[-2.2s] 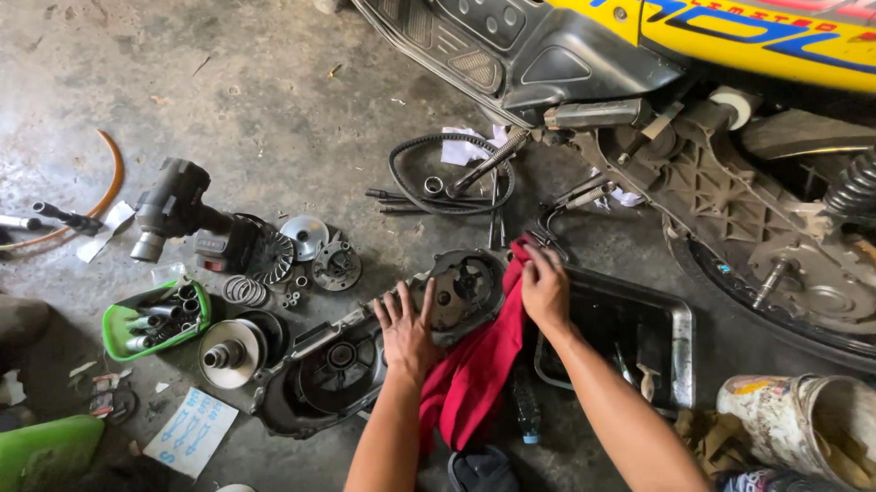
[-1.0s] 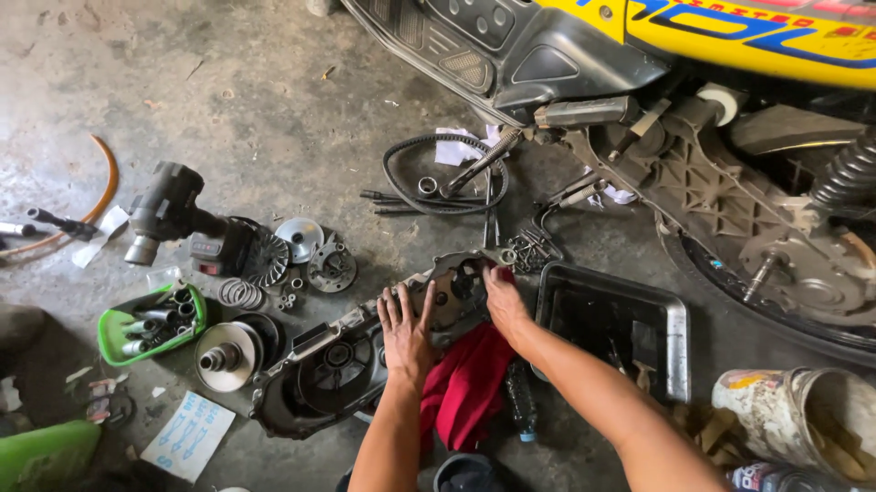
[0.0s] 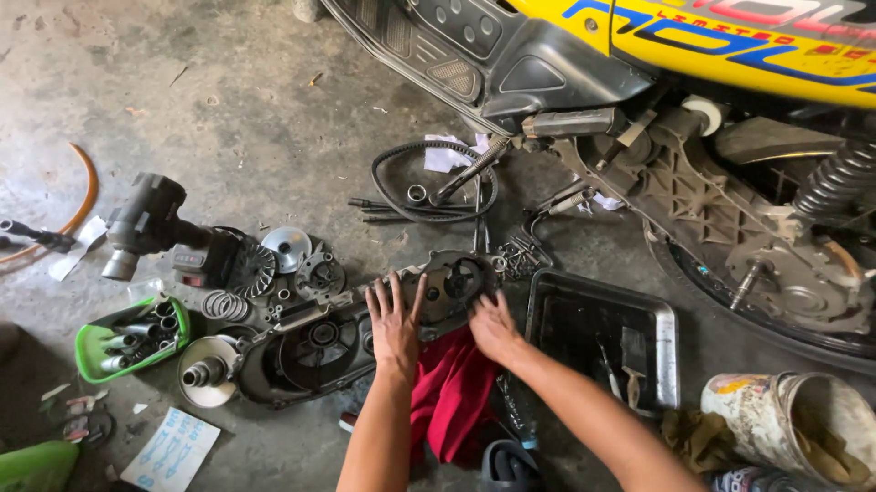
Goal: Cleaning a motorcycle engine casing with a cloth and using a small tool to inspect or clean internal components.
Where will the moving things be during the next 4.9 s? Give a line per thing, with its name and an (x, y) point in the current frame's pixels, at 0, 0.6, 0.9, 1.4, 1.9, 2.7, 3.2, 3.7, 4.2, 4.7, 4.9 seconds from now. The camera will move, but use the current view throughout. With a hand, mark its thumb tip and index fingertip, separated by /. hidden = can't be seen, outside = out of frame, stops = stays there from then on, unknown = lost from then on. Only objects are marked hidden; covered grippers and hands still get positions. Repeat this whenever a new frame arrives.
left hand: (403, 321)/(423, 275) (401, 319)/(423, 276) (401, 319)/(423, 276) (414, 335)/(424, 277) (409, 323)/(425, 277) (421, 338)/(427, 276) (404, 326)/(429, 282) (400, 325)/(429, 281) stops
right hand: (480, 317)/(479, 310) (483, 315)/(482, 313) (496, 299)/(492, 285) (495, 298)/(494, 289) (490, 313)/(487, 302) (499, 300)/(491, 285) (492, 303)/(486, 289) (488, 303)/(488, 291) (483, 331)/(468, 306) (477, 331)/(466, 314) (500, 293)/(496, 290)

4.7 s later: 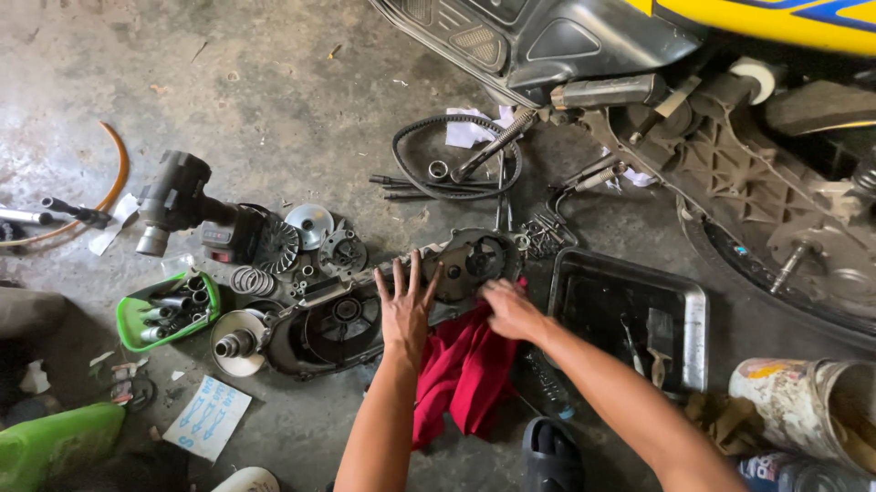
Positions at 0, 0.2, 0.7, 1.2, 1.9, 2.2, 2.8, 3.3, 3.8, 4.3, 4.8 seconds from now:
left hand: (412, 307)/(441, 264) (413, 307)/(441, 266) (413, 306)/(441, 266) (424, 320)/(438, 267) (422, 302)/(439, 269) (425, 302)/(437, 272) (419, 301)/(435, 273) stops
right hand: (495, 313)/(484, 296) (519, 275)/(516, 272) (496, 300)/(501, 292) (487, 292)/(498, 284) (484, 275)/(487, 280) (483, 277)/(484, 279) (481, 304)/(493, 296) (482, 292)/(483, 291) (508, 268)/(511, 260) (493, 265)/(492, 256) (493, 275)/(493, 272)

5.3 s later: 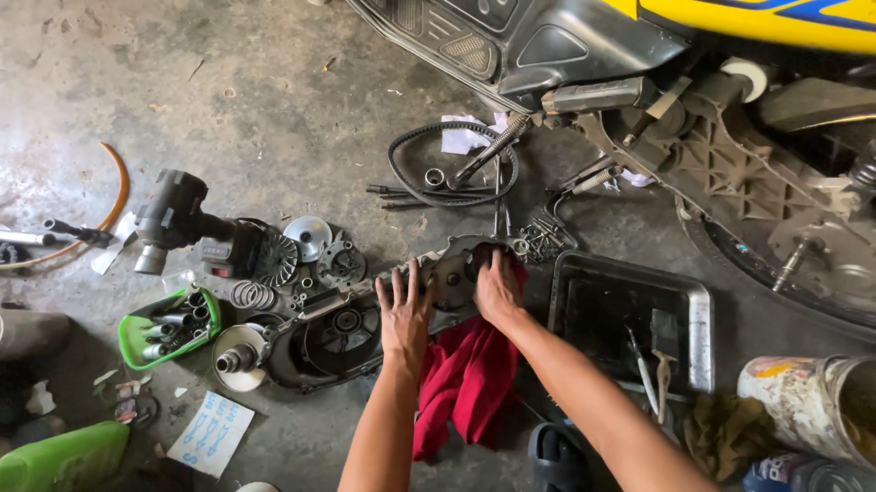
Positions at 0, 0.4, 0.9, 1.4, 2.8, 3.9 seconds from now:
right hand: (485, 282)/(489, 269) (488, 286)/(493, 285) (490, 278)/(494, 273) (498, 270)/(496, 269) (487, 288)/(496, 276) (482, 288)/(493, 277)

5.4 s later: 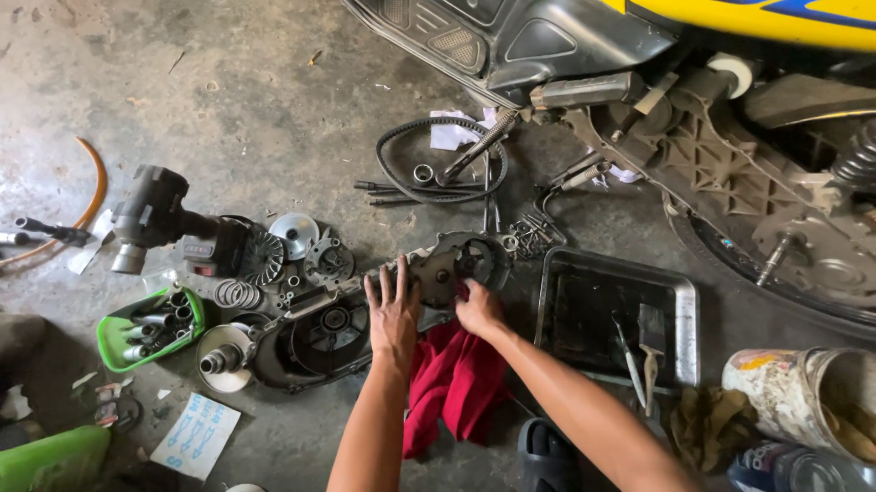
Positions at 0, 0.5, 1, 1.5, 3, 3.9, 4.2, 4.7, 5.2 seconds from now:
red cloth: (456, 374) (459, 368) (462, 351) stops
small thin screwdriver: (524, 406) (524, 406) (524, 406) (515, 366) (501, 268) (500, 239) stops
right hand: (457, 297)/(463, 287) (487, 271)/(496, 251) (508, 363)/(513, 361) (512, 379)/(507, 371) (490, 272)/(500, 257) (505, 256)/(501, 253) stops

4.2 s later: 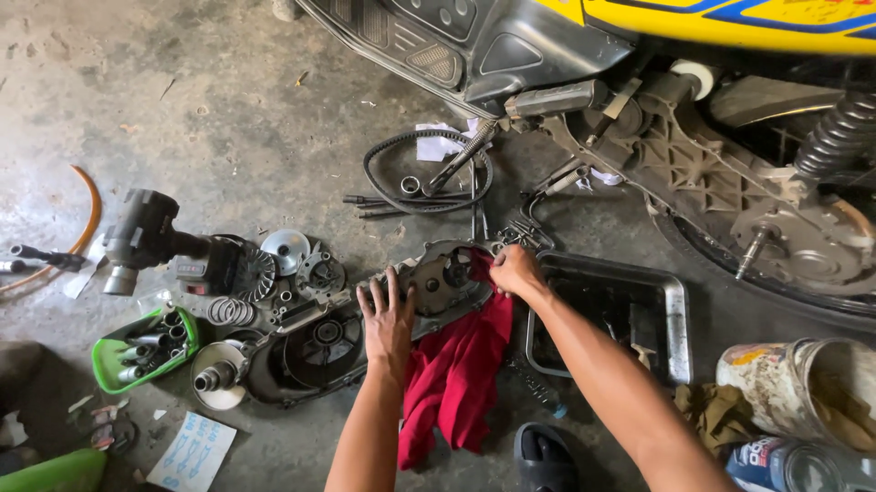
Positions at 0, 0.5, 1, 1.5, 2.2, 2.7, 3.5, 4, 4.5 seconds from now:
small thin screwdriver: (491, 260) (493, 261) (491, 255) (491, 273) (480, 296) (487, 274) (483, 253) hidden hidden
right hand: (496, 274)/(493, 271) (496, 268)/(494, 266) (498, 270)/(493, 268) (489, 283)/(490, 278) (477, 315)/(475, 295) (488, 281)/(487, 272) (483, 264)/(483, 258) (478, 261)/(481, 259) (487, 265)/(485, 267)

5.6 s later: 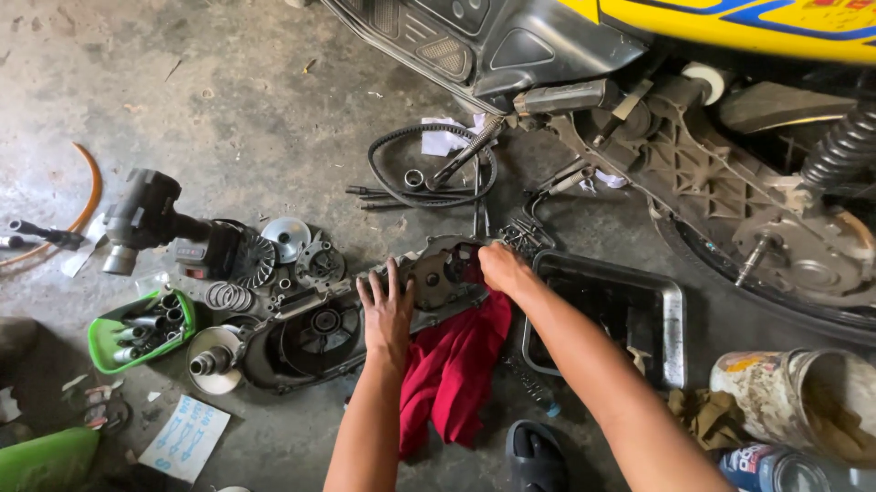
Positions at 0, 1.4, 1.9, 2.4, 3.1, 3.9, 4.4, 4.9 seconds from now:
small thin screwdriver: hidden (469, 298) (490, 273) (487, 259) hidden hidden (485, 258) (482, 300)
right hand: (490, 267)/(488, 267) (476, 315)/(477, 303) (498, 294)/(497, 280) (488, 273)/(484, 260) (473, 253)/(473, 257) (464, 244)/(466, 250) (495, 267)/(480, 258) (478, 320)/(482, 301)

